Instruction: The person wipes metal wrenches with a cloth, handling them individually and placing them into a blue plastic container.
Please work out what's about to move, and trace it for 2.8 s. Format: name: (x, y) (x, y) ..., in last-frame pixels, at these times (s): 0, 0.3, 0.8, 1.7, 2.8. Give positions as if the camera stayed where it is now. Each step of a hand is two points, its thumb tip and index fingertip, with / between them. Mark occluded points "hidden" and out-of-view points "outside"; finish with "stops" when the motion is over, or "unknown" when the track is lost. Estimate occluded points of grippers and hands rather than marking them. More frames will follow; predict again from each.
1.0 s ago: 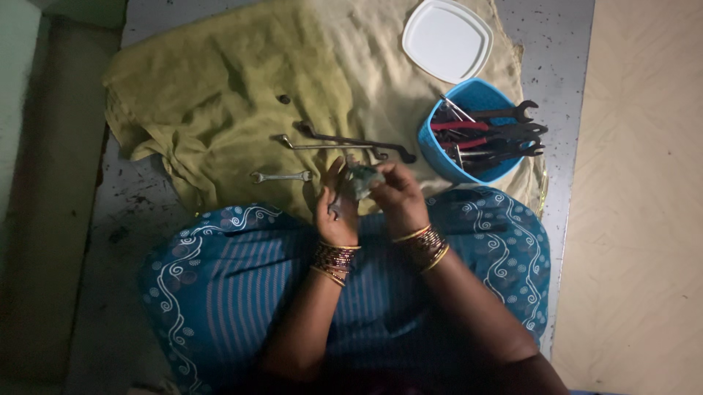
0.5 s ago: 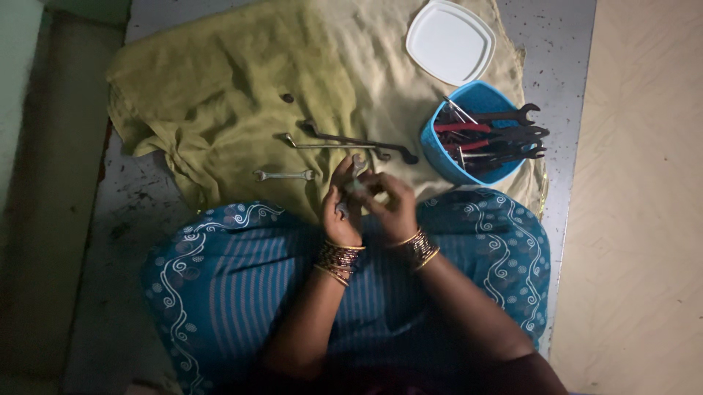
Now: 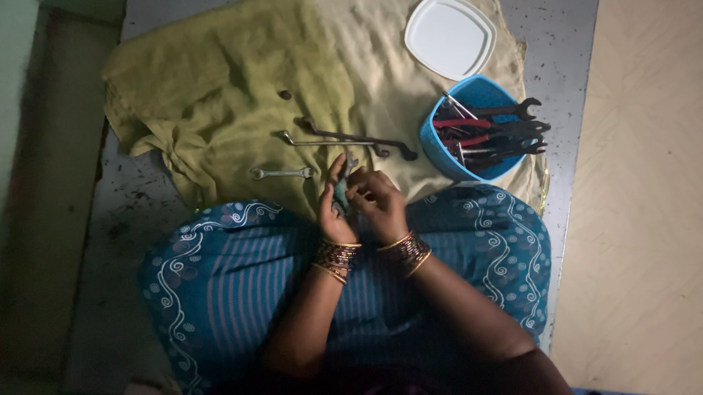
small grey-green wiping cloth: (343, 194) (348, 190) (372, 177) (378, 166) (359, 192)
left hand: (324, 186)/(342, 155) (327, 187)/(341, 157) (334, 184)/(349, 156) (326, 187)/(355, 156) (322, 180)/(358, 157)
right hand: (349, 198)/(353, 190) (348, 201)/(354, 184) (377, 177)/(376, 162) (375, 172)/(373, 161) (357, 194)/(355, 183)

